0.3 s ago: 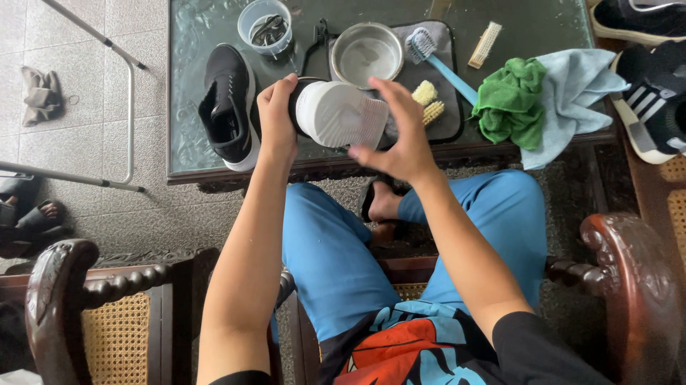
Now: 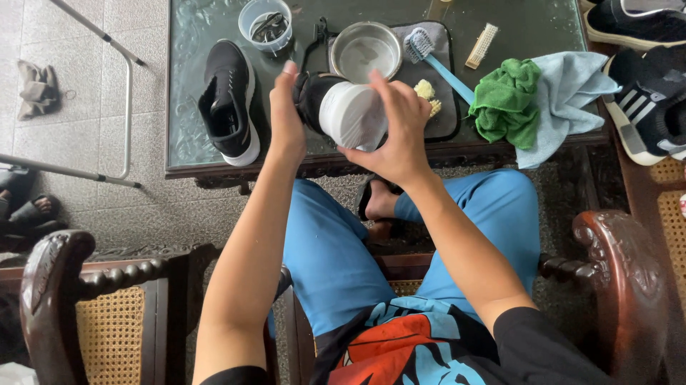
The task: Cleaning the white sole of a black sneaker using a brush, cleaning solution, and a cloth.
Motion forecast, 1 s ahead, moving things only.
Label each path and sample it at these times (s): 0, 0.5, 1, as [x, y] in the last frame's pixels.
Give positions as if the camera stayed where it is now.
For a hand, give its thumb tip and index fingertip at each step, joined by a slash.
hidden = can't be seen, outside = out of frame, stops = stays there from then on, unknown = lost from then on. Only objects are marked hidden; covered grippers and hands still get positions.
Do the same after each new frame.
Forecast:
black sneaker with white sole: [343, 110] [372, 129] [365, 145]
left hand: [292, 65]/[302, 100] [291, 80]/[290, 103] [368, 125]/[363, 132]
right hand: [339, 149]/[370, 80] [379, 173]/[424, 115] [362, 204]/[372, 185]

